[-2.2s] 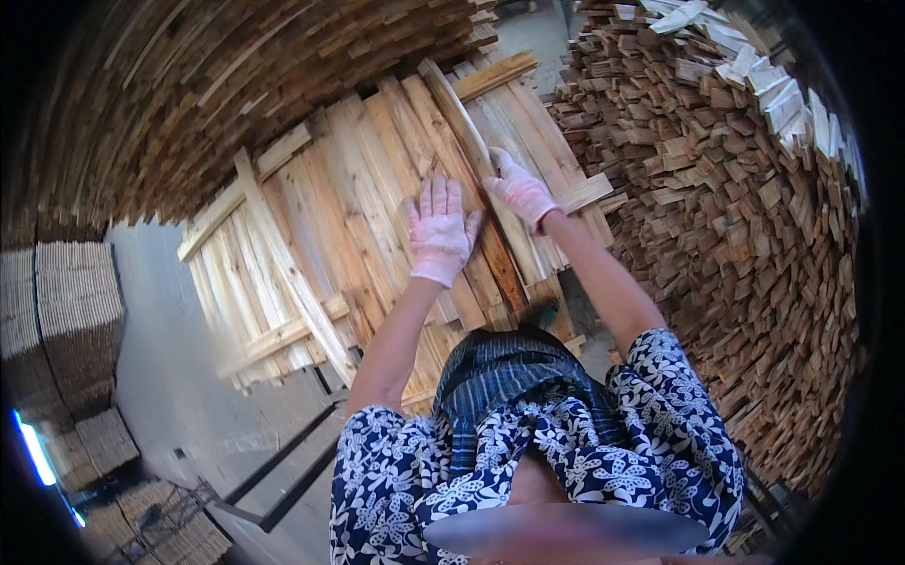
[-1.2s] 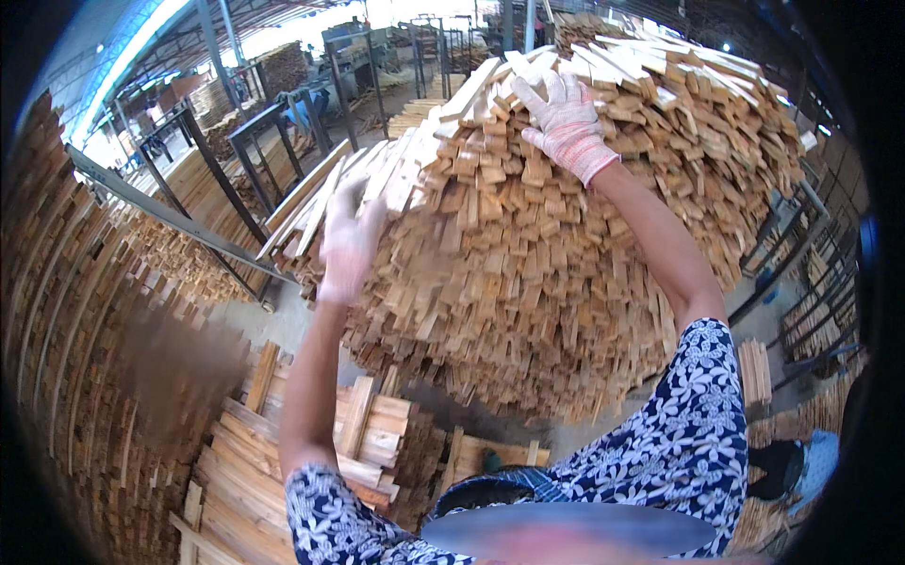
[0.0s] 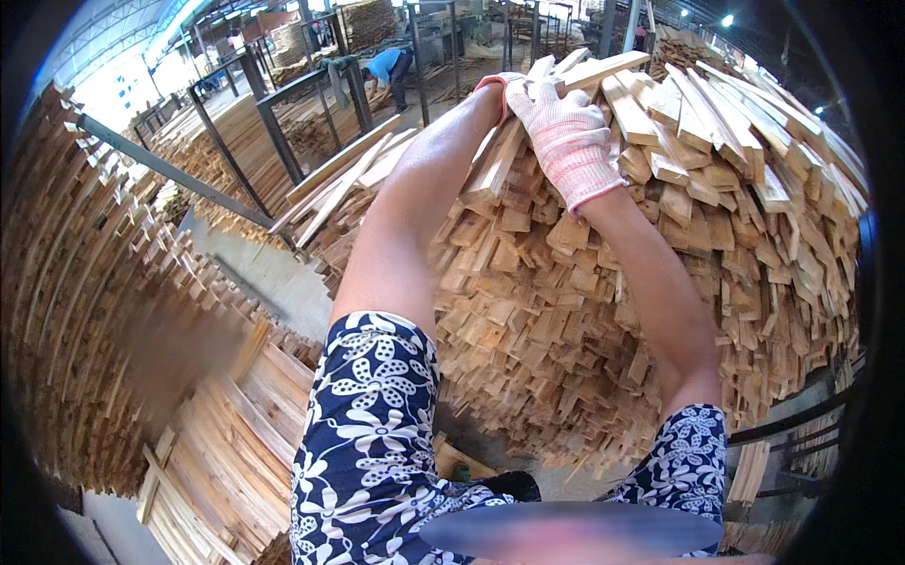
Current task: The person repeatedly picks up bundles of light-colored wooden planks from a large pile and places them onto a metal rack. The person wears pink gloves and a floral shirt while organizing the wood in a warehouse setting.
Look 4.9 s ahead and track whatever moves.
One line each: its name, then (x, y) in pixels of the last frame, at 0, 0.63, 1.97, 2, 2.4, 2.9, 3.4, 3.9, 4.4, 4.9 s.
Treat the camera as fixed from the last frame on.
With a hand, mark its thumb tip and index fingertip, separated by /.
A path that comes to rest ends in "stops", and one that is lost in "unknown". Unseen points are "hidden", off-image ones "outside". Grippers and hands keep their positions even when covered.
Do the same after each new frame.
bundle of light wooden planks: (526, 106) (541, 167) (556, 248) (564, 255) (539, 280) (357, 369) (238, 485) (184, 497) hidden hidden
light wooden plank: hidden hidden hidden hidden hidden hidden hidden hidden (170, 543) outside
white wooden plank: hidden hidden hidden hidden hidden hidden hidden hidden (350, 380) (374, 379)
left hand: (551, 94)/(556, 100) (585, 111)/(588, 140) (545, 215)/(551, 219) (542, 215)/(552, 218) (530, 228)/(539, 227) (325, 362)/(352, 343) (226, 484)/(232, 462) (138, 488)/(132, 480) (204, 527)/(169, 517) (197, 487)/(189, 466)
right hand: (542, 111)/(522, 85) (600, 204)/(581, 148) (652, 236)/(631, 197) (622, 242)/(612, 192) (584, 254)/(568, 231) (395, 322)/(389, 300) (225, 435)/(227, 421) (148, 459)/(160, 429) (330, 369)/(332, 329) (352, 365)/(348, 328)

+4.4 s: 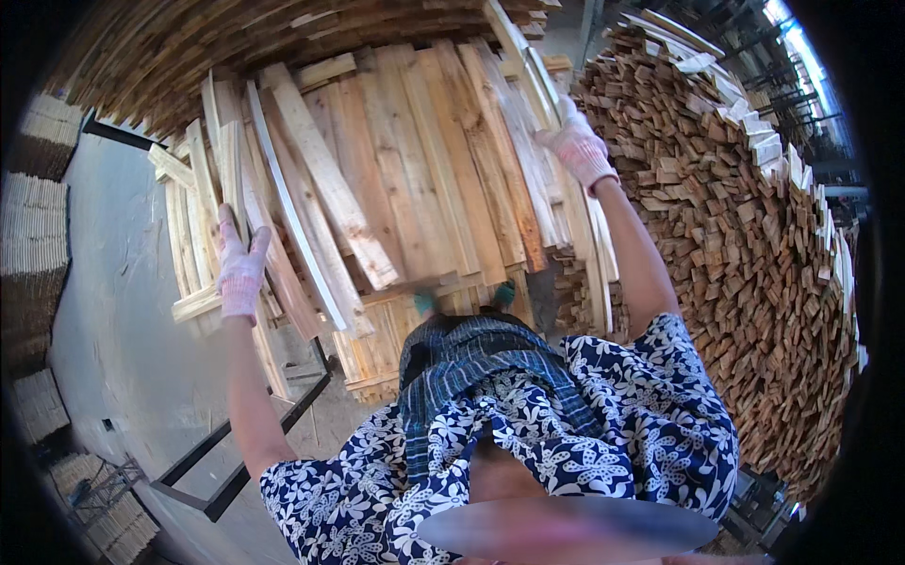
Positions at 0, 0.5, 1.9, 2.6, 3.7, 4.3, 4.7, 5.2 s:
light wooden plank: (226, 198) (325, 209) (384, 165) (418, 159) stops
white wooden plank: (563, 148) (563, 171) (495, 153) (567, 152) (526, 166) (482, 155) (502, 160) (499, 125)
thin white wooden plank: hidden hidden (257, 226) (245, 207) (383, 198) (456, 191) (466, 174) (493, 139)
left hand: (263, 227)/(224, 203) (330, 142)/(317, 134) (282, 248)/(242, 245) (280, 248)/(245, 232) (400, 259)/(371, 235) (516, 242)/(491, 206) (495, 325)/(503, 286) (466, 277)/(451, 232)
right hand: (535, 134)/(554, 105) (542, 150)/(554, 120) (380, 152)/(383, 134) (544, 143)/(549, 114) (507, 159)/(516, 132) (462, 154)/(480, 124) (489, 141)/(497, 132) (445, 137)/(442, 113)

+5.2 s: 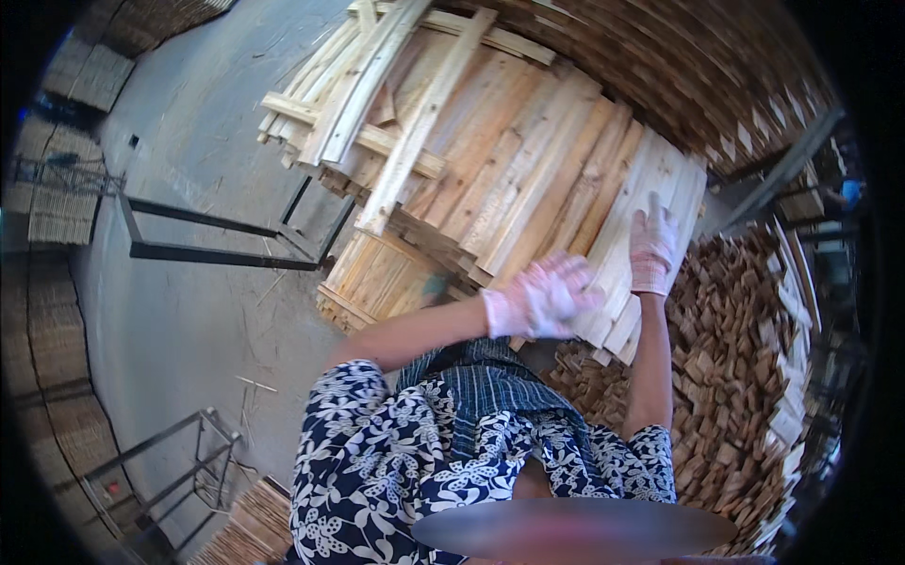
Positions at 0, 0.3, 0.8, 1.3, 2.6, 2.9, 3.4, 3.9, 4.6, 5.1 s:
white wooden plank: (676, 247) (654, 270) stops
tan wooden slats: (427, 120) (445, 102) (410, 70) (388, 56) (649, 177) (649, 177) (649, 177) (649, 177) (649, 177) (577, 111)
narrow pale wooden slats: (371, 78) (383, 48) (319, 66) (281, 64) (390, 58) stops
pair of long wooden slats: hidden hidden hidden hidden (808, 266) (808, 266) (812, 297) (819, 321) (762, 320) (674, 99)
left hand: (574, 329)/(597, 291) (396, 87)/(371, 58) (328, 59)/(312, 47) (286, 101)/(270, 74) (613, 261)/(626, 253) (614, 267)/(627, 256) (773, 227)/(784, 217) (802, 279)/(796, 265) (671, 401)/(660, 367) (593, 138)/(606, 105)
right hand: (640, 213)/(654, 194) (455, 105)/(488, 79) (404, 73)/(424, 38) (371, 50)/(372, 31) (777, 252)/(778, 264) (778, 285)/(777, 297) (782, 279)/(776, 282) (797, 303)/(796, 316) (751, 297)/(754, 292) (688, 219)/(705, 172)

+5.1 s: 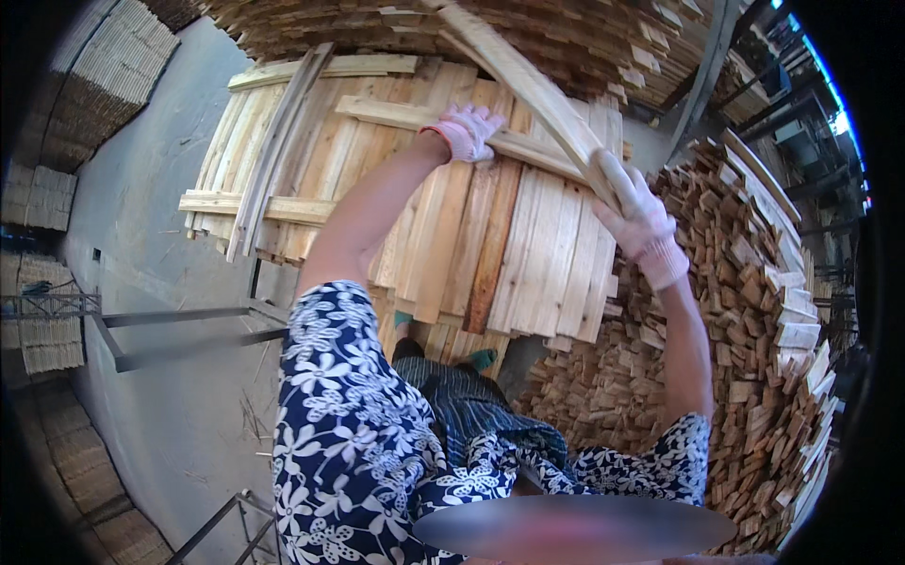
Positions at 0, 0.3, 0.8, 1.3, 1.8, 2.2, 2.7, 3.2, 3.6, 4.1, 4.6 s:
tan wooden slats: (467, 134) (485, 163) (418, 319) (427, 333) (438, 264) (450, 255) (474, 257) (488, 265) (494, 264) (487, 267) (501, 257)
narrow pale wooden slats: (280, 148) (280, 148) (280, 148) (280, 148) (280, 148) (280, 148) (280, 148) (348, 127) (377, 133) (265, 107) (257, 93)
pair of long wooden slats: (537, 96) (509, 86) (505, 102) (531, 111) (557, 122) stops
left hand: (493, 152)/(498, 114) (507, 167)/(511, 156) (447, 341)/(454, 327) (443, 347)/(454, 330) (464, 269)/(473, 255) (463, 274)/(479, 244) (452, 266)/(474, 234) (357, 163)/(350, 123) (392, 144)/(379, 119) (268, 116)/(265, 88) (293, 80)/(288, 63)
right hand: (602, 206)/(604, 151) (532, 113)/(502, 82) (510, 108)/(482, 89) (556, 157)/(549, 129) (536, 245)/(536, 225) (524, 289)/(501, 268) (521, 274)/(490, 257) (564, 299)/(554, 272) (437, 219)/(435, 202) (449, 246)/(447, 228) (475, 271)/(481, 250)

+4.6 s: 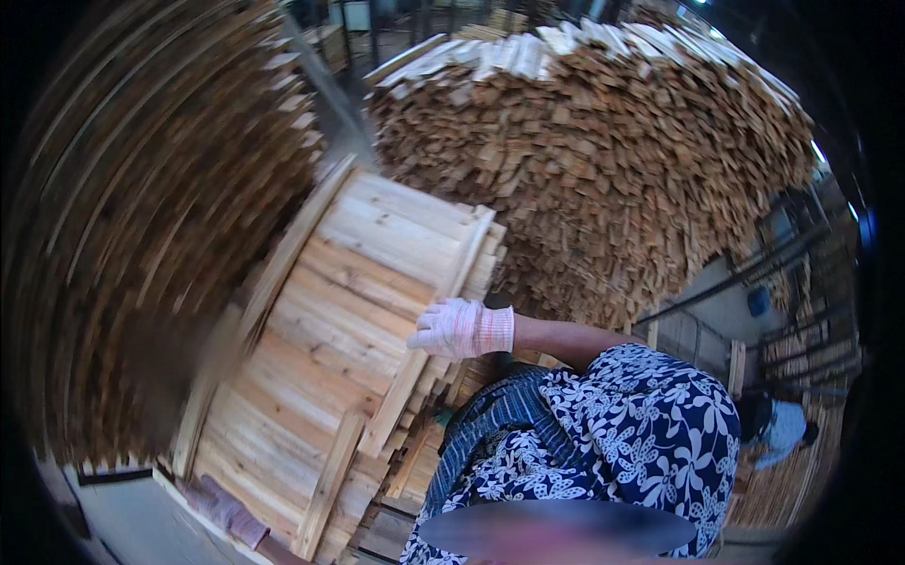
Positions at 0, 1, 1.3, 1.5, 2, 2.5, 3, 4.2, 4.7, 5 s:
tan wooden slats: (431, 328) hidden hidden hidden hidden hidden hidden (508, 267) stops
narrow pale wooden slats: (205, 516) hidden hidden hidden hidden hidden hidden (342, 487) stops
bundle of light wooden planks: hidden (725, 33) (733, 50) (727, 51) (749, 93) (747, 101) (737, 138) (412, 282) hidden hidden
yellowish wooden plank: hidden hidden hidden hidden hidden hidden hidden hidden (439, 197) (377, 306)
left hand: (202, 479)/(181, 478) (722, 27)/(707, 6) (748, 49)/(732, 35) (721, 37)/(722, 34) (745, 81)/(725, 58) (748, 73)/(740, 76) (752, 143)/(718, 100) (447, 340)/(380, 350) (383, 399)/(340, 393) (361, 405)/(317, 401)
right hand: (436, 352)/(416, 343) (734, 69)/(744, 39) (731, 72)/(742, 49) (732, 65)/(734, 39) (792, 140)/(797, 127) (783, 101)/(770, 91) (759, 134)/(761, 135) (464, 245)/(445, 212) (458, 207)/(447, 183) (391, 324)/(375, 282)

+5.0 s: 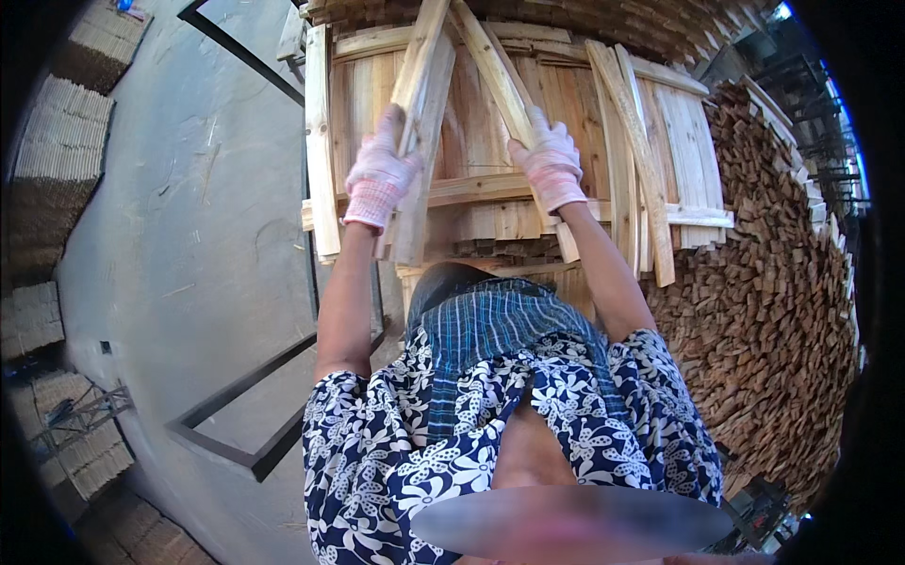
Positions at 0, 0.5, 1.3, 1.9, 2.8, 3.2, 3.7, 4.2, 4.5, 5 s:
narrow pale wooden slats: (321, 141) (321, 141) (324, 144) (338, 140) (343, 141) (350, 132) (338, 146) (337, 150) (341, 137) (336, 143)
light wooden plank: (406, 113) (389, 122) (373, 133) stops
yellowish wooden plank: (520, 120) (437, 119) (477, 131) (440, 138) (451, 142) (453, 144) (440, 150) stops
light wooden plank: hidden (528, 101) (528, 101) (528, 101) (528, 101) (528, 101) (556, 128) (445, 117) (471, 105) (548, 105)
left hand: (416, 154)/(391, 114) (397, 180)/(381, 144) (325, 140)/(313, 142) (342, 138)/(327, 143) (365, 139)/(334, 148) (368, 137)/(342, 146) (356, 145)/(330, 155) (354, 147)/(331, 158) (360, 144)/(333, 155) (347, 152)/(327, 159)
right hand: (512, 146)/(539, 107) (415, 125)/(454, 81) (464, 116)/(469, 97) (427, 117)/(424, 103) (437, 115)/(431, 100) (442, 133)/(438, 115) (555, 159)/(563, 118) (442, 140)/(453, 110) (453, 141)/(467, 109) (499, 147)/(499, 130)

